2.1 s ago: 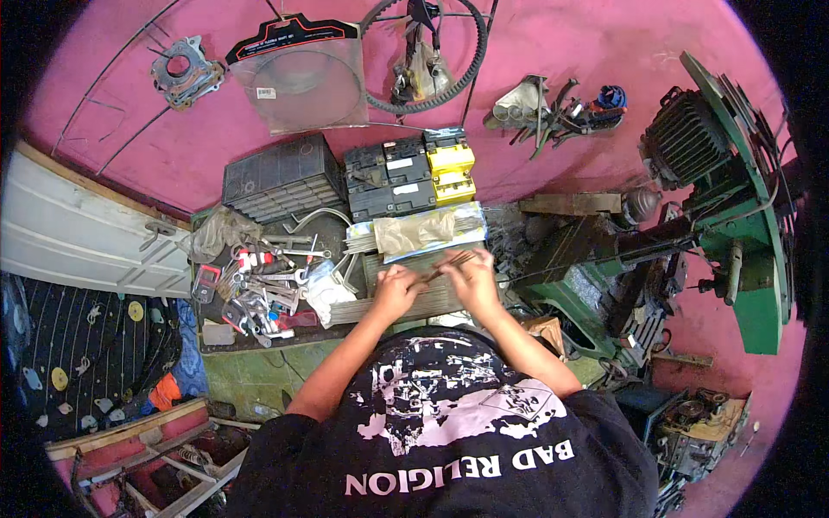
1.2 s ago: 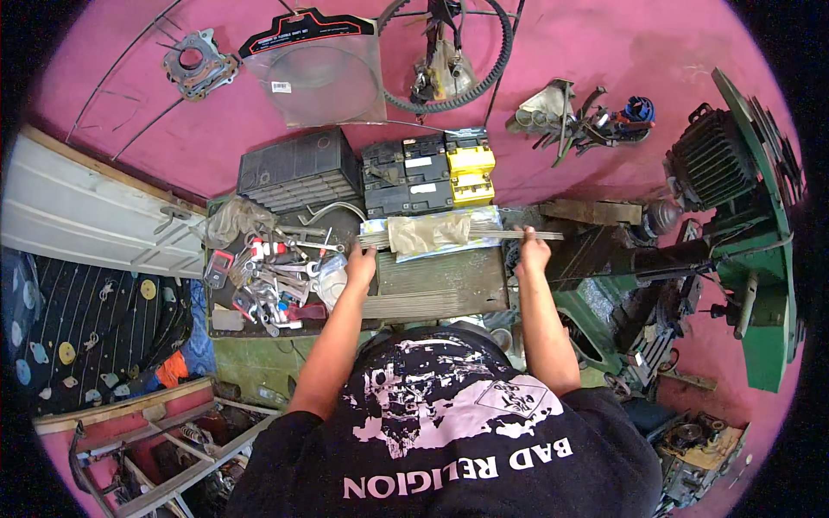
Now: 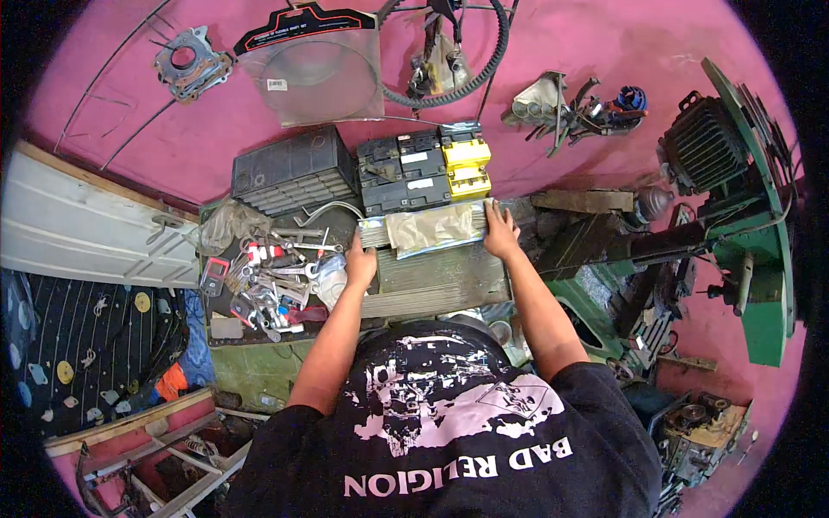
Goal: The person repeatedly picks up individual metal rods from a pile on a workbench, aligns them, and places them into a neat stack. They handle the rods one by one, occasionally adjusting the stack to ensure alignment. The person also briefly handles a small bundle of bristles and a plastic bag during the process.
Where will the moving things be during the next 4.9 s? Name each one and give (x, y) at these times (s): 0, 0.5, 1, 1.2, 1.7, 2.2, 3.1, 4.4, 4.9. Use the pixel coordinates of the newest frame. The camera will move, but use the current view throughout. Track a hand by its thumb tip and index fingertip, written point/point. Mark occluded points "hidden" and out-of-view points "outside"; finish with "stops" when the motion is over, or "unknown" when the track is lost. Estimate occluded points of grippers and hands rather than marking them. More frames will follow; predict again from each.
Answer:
left hand: (373, 246)/(357, 225) (373, 244)/(370, 216) (383, 276)/(375, 265) (385, 299)/(384, 294) (389, 298)/(383, 288) (381, 291)/(380, 291) (387, 294)/(383, 291) stops
right hand: (489, 236)/(488, 201) (483, 225)/(476, 210) (468, 267)/(473, 245) (438, 290)/(431, 283) (424, 284)/(424, 279) (432, 285)/(433, 283) stops

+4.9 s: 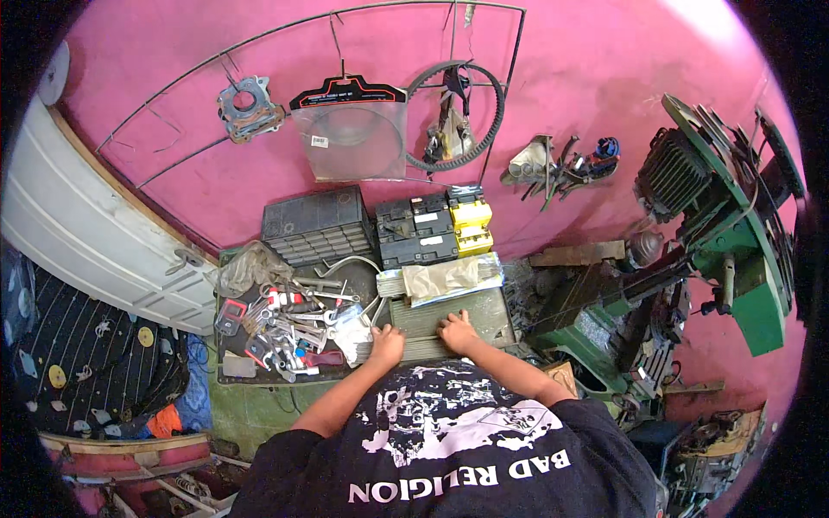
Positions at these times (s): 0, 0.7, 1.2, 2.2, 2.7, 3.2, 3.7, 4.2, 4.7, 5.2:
small bunch of metal rods: (422, 339) (439, 315) (439, 312) (530, 274) (455, 279) hidden hidden hidden hidden hidden
left hand: (400, 343)/(400, 340) (428, 328)/(429, 322) (432, 325)/(432, 316) (381, 296)/(362, 285) (381, 300)/(370, 283) (382, 299)/(370, 279) (390, 291)/(376, 270) (389, 298)/(379, 277) (390, 308)/(377, 285) (395, 331)/(393, 317)
right hand: (443, 336)/(443, 333) (457, 312)/(451, 302) (437, 316)/(431, 305) (562, 271)/(557, 270) (478, 261)/(474, 271) (486, 270)/(483, 277) (492, 283)/(501, 258) (493, 287)/(500, 261) (497, 286)/(499, 258) (494, 302)/(499, 284)

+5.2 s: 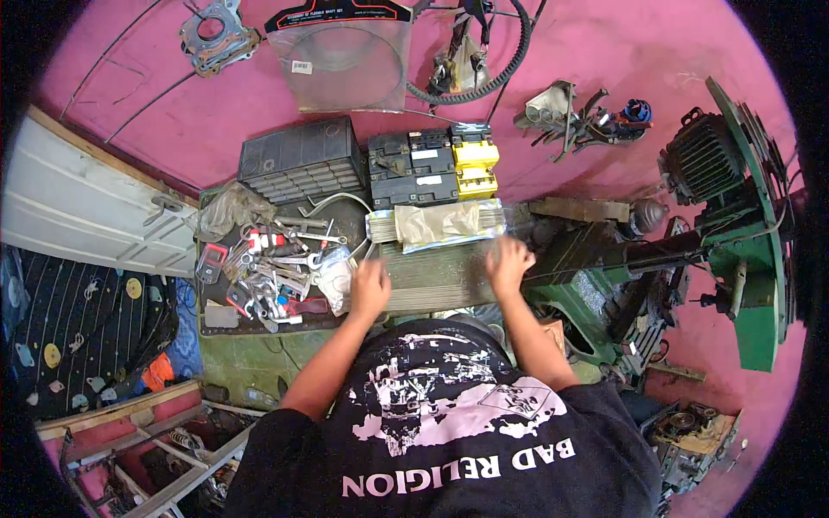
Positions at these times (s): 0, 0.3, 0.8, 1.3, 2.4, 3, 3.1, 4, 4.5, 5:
small bunch of metal rods: hidden hidden hidden hidden (410, 289) (409, 287) (410, 289) (437, 261) (437, 274) (448, 266)
left hand: (384, 277)/(383, 262) (389, 296)/(391, 291) (391, 297)/(387, 293) (393, 295)/(388, 293) (390, 294)/(388, 291) (388, 293)/(387, 289) (388, 292)/(388, 289) (423, 272)/(424, 266) (428, 281)/(426, 277) (439, 278)/(434, 276)
right hand: (494, 253)/(500, 234) (440, 294)/(437, 284) (436, 288)/(436, 285) (431, 290)/(431, 286) (433, 288)/(433, 286) (433, 290)/(431, 286) (434, 288)/(431, 284) (456, 260)/(452, 248) (436, 279)/(437, 271) (454, 270)/(450, 262)

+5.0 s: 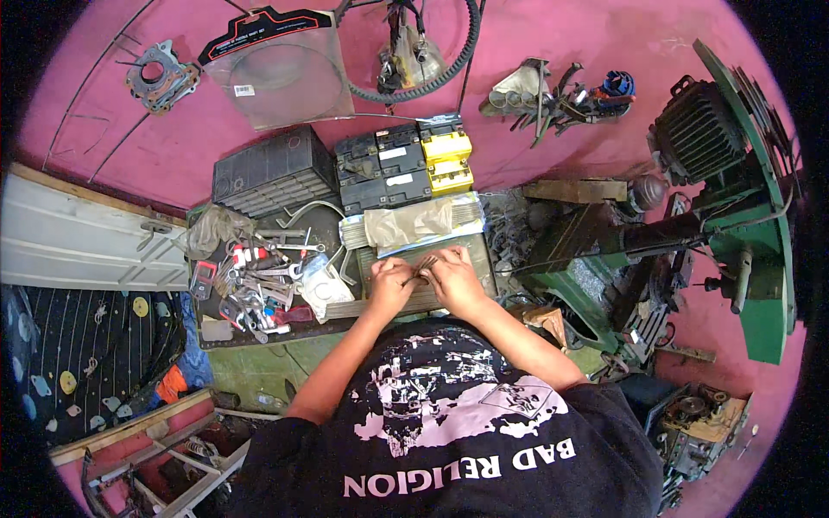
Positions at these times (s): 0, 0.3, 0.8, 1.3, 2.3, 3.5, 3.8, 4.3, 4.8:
small bunch of metal rods: (422, 268) (424, 274) (478, 238) (518, 203) hidden hidden hidden hidden hidden
left hand: (417, 280)/(412, 278) (420, 276)/(422, 269) (402, 257)/(391, 251) (350, 236)/(336, 229) (360, 268)/(352, 255) (368, 299)/(369, 298) stops
right hand: (425, 274)/(421, 265) (426, 280)/(420, 265) (481, 233)/(477, 231) (540, 190)/(534, 191) (466, 229)/(461, 233) (420, 296)/(417, 289) stops

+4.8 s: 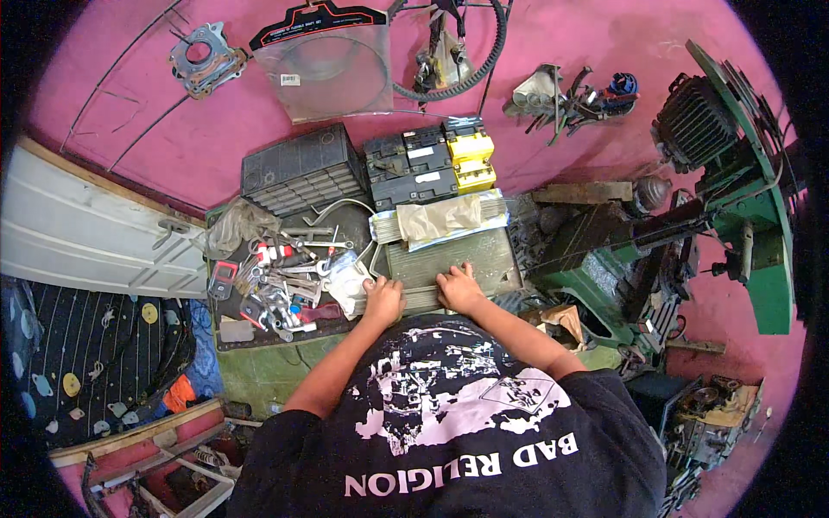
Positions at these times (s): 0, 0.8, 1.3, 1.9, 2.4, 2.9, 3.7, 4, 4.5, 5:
small bunch of metal rods: (418, 290) (422, 288) (454, 259) (456, 269) (569, 215) (505, 208) hidden hidden hidden hidden
left hand: (399, 295)/(399, 292) (402, 296)/(402, 293) (425, 274)/(420, 271) (451, 278)/(452, 270) (386, 245)/(368, 234) (384, 242)/(367, 231) (387, 257)/(374, 244) (399, 277)/(386, 267) (402, 301)/(400, 298) (399, 299)/(396, 295)
right hand: (444, 289)/(442, 285) (444, 285)/(445, 280) (485, 269)/(480, 252) (460, 274)/(458, 266) (589, 208)/(584, 207) (525, 197)/(522, 205) (486, 240)/(488, 238) (446, 297)/(446, 290) (447, 290)/(446, 287) (446, 290)/(445, 286)

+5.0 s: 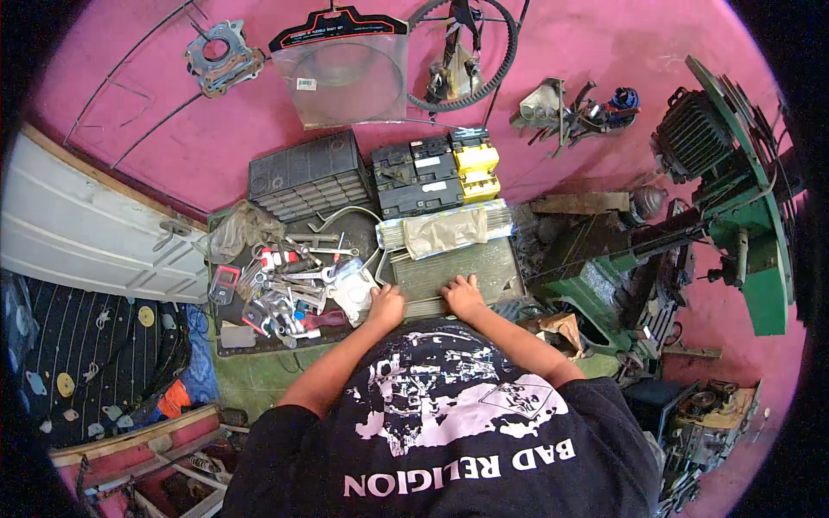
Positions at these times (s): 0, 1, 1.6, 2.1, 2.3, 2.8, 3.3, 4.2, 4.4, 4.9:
small bunch of metal rods: hidden hidden (425, 295) (427, 299) (427, 297) (454, 276) (443, 285) (533, 235) (566, 222) (488, 225)
left hand: (403, 307)/(400, 302) (407, 306)/(403, 299) (403, 301)/(402, 298) (400, 305)/(401, 303) (405, 301)/(407, 298) (430, 288)/(427, 280) (435, 291)/(441, 283) (426, 272)/(420, 266) (387, 260)/(377, 253) (394, 250)/(388, 244)
right hand: (449, 298)/(448, 294) (447, 298)/(445, 292) (449, 294)/(445, 289) (450, 296)/(448, 294) (449, 291)/(446, 287) (483, 280)/(476, 265) (450, 289)/(442, 278) (538, 232)/(533, 235) (587, 215)/(579, 216) (500, 211)/(494, 225)

